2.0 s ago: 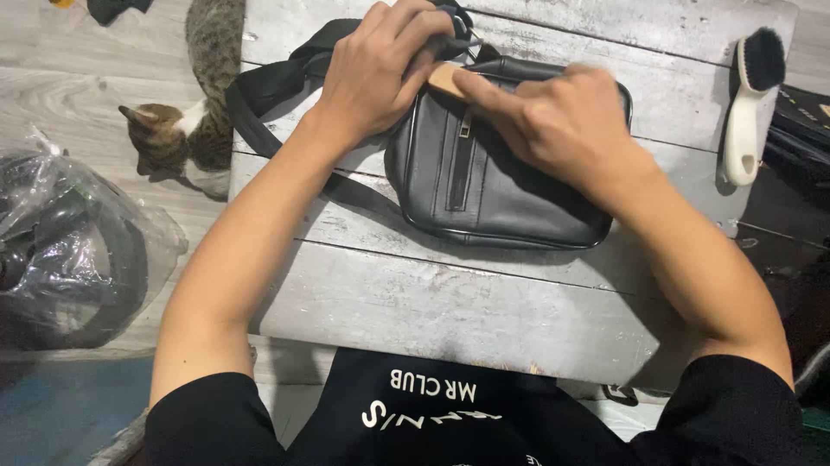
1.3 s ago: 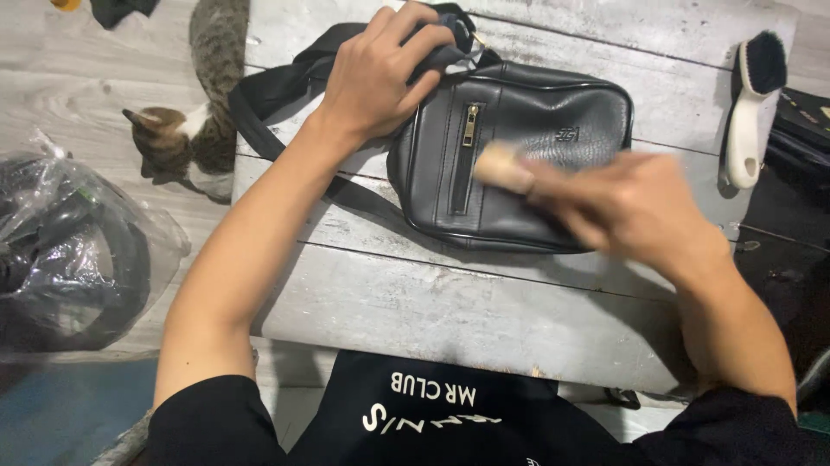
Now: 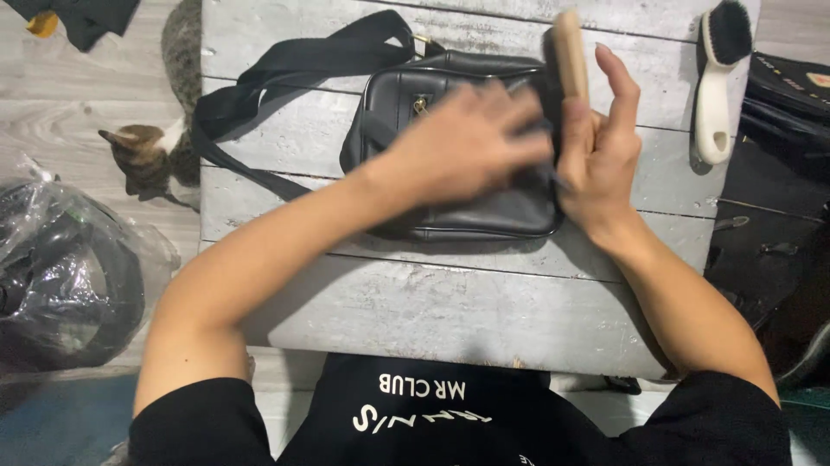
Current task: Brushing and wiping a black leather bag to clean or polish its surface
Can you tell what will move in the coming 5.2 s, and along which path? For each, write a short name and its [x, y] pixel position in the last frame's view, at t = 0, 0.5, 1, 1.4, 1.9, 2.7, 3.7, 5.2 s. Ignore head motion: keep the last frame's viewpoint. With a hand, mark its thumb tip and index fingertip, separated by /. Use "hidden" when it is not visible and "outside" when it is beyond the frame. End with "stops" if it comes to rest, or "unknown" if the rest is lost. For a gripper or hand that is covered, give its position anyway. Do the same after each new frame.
wooden-handled brush: [571, 67] [590, 64] [557, 73] [558, 72] [565, 70] [541, 91] [551, 83] [554, 80]
dark blue-grey cloth: [534, 162] [546, 160] [491, 94] [515, 159] [522, 197] [420, 103] [409, 191] [461, 98]
left hand: [517, 155]/[537, 146] [526, 135]/[553, 124] [462, 87]/[475, 70] [505, 149]/[502, 148] [502, 199]/[519, 189] [400, 97]/[404, 99] [387, 196]/[405, 186] [452, 85]/[444, 95]
right hand: [575, 103]/[601, 53] [593, 103]/[624, 61] [565, 108]/[578, 71] [567, 105]/[579, 69] [573, 98]/[583, 66] [548, 119]/[563, 82] [555, 114]/[572, 78] [557, 118]/[571, 80]

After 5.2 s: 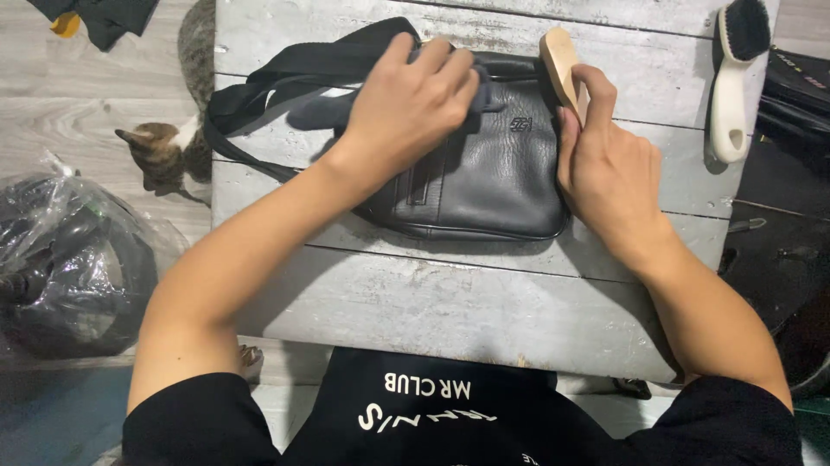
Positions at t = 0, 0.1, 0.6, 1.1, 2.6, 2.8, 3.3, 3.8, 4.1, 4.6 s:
wooden-handled brush: [564, 75] [563, 74] [479, 197] [566, 114] [495, 200] [531, 139] stops
dark blue-grey cloth: [469, 93] [455, 90] [391, 41] stops
left hand: [460, 80]/[452, 90] [437, 76]/[433, 86] [396, 49]/[385, 34] [423, 67]/[390, 30] [423, 65]/[386, 33] stops
right hand: [566, 113]/[582, 75] [566, 114]/[582, 75] [517, 210]/[481, 187] [577, 148]/[572, 98] [529, 222]/[492, 191] [542, 172]/[532, 135] [545, 160]/[534, 125] stops

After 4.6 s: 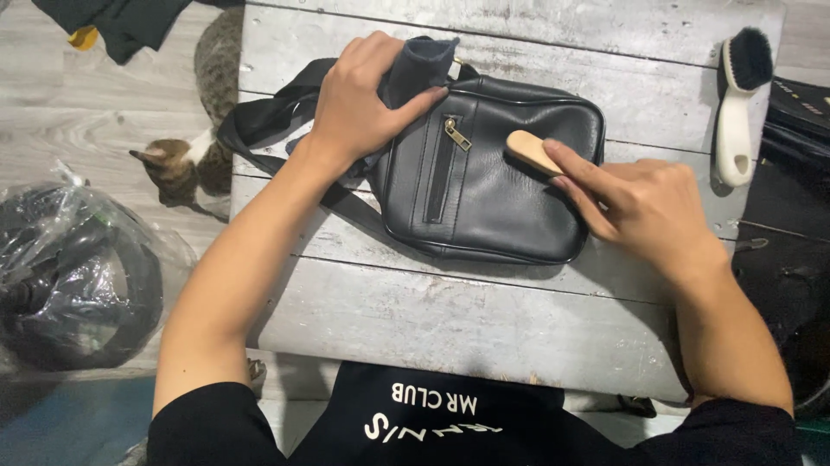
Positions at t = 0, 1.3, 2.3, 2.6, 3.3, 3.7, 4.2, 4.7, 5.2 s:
black leather shoulder bag: [492, 170] [486, 169] [490, 169] [490, 168] [502, 130] [512, 84] [480, 127] [478, 127] [511, 128]
wooden-handled brush: [547, 159] [577, 114] [632, 83] [633, 73] [712, 64] [768, 113] [638, 130] [636, 81] [648, 74]
dark blue-grey cloth: [419, 69] [419, 69] [420, 69] [408, 69] [379, 69] [361, 87] [340, 166] [332, 185] [396, 115]
left hand: [443, 90]/[412, 63] [433, 84]/[406, 67] [434, 84]/[407, 63] [435, 90]/[406, 51] [411, 99]/[389, 75] [357, 73]/[356, 48] [325, 165]/[326, 164] [316, 198]/[328, 179] [395, 131]/[388, 73]
right hand: [562, 183]/[546, 149] [594, 141]/[598, 105] [659, 99]/[660, 97] [659, 86]/[652, 150] [592, 144]/[637, 111] [620, 125]/[684, 116] [618, 143]/[649, 124] [569, 136]/[614, 150] [600, 114]/[645, 150]

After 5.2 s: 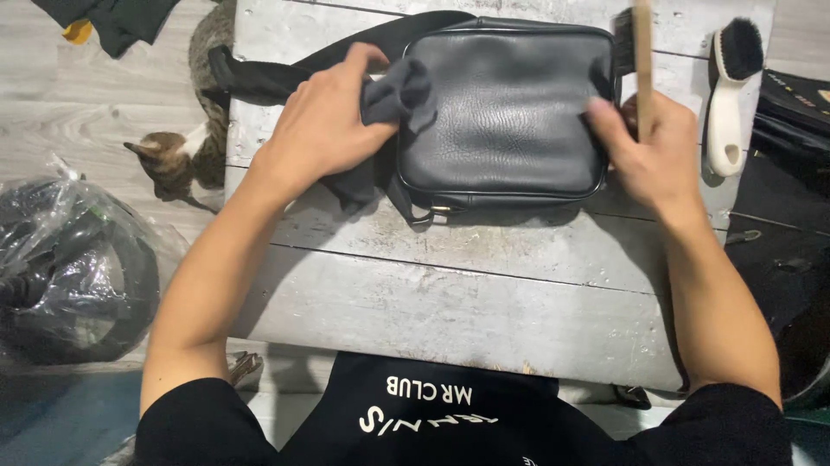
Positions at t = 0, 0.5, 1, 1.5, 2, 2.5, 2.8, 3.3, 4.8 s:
black leather shoulder bag: [503, 119] [501, 140] [507, 137] stops
wooden-handled brush: [639, 65] [630, 85] [498, 166] [530, 106] [564, 89] [505, 154] [566, 96] [491, 193] [498, 192]
dark blue-grey cloth: [389, 106] [367, 29] [401, 47] [399, 51] [397, 49] [397, 47] [399, 46] [398, 50] [399, 53]
left hand: [387, 122]/[381, 64] [368, 47]/outside [411, 73]/[413, 36] stops
right hand: [592, 105]/[637, 141] [602, 114]/[650, 153] [511, 192]/[515, 156] [547, 124]/[554, 100] [565, 110]/[610, 138] [521, 173]/[557, 191] [567, 118]/[604, 148] [503, 214]/[546, 216] [508, 215]/[548, 219]

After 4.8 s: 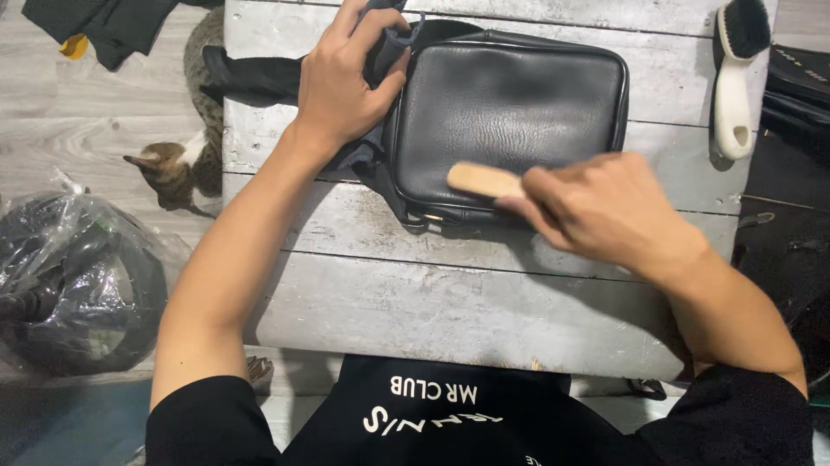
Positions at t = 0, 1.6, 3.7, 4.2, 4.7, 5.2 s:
wooden-handled brush: [498, 184] [492, 177] [532, 120] [535, 116] [491, 179] [554, 68]
right hand: [509, 207]/[551, 209] [500, 184]/[561, 192] [526, 141]/[591, 158] [533, 137]/[595, 155] [505, 183]/[564, 191] [557, 85]/[604, 103]

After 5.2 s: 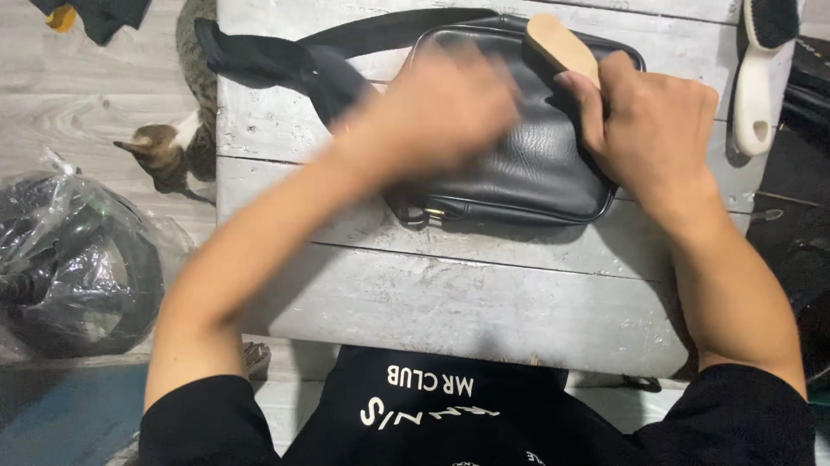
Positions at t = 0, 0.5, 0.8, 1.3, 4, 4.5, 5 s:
black leather shoulder bag: [516, 127] [519, 129] [521, 129] [516, 130] hidden [521, 144] [512, 141]
wooden-handled brush: [568, 54] [570, 49] [513, 161] [504, 148] [455, 175] [508, 116] [584, 73]
dark blue-grey cloth: hidden hidden [444, 102] [402, 46] hidden [365, 159] [365, 155]
left hand: [487, 109]/[485, 109] [486, 118]/[483, 120] [431, 100]/[441, 71] [412, 43]/[402, 28] unknown
right hand: [570, 73]/[619, 93] [574, 69]/[616, 88] [526, 170]/[572, 175] [509, 169]/[568, 184] [477, 178]/[470, 143] [521, 138]/[519, 102] [586, 103]/[593, 77]

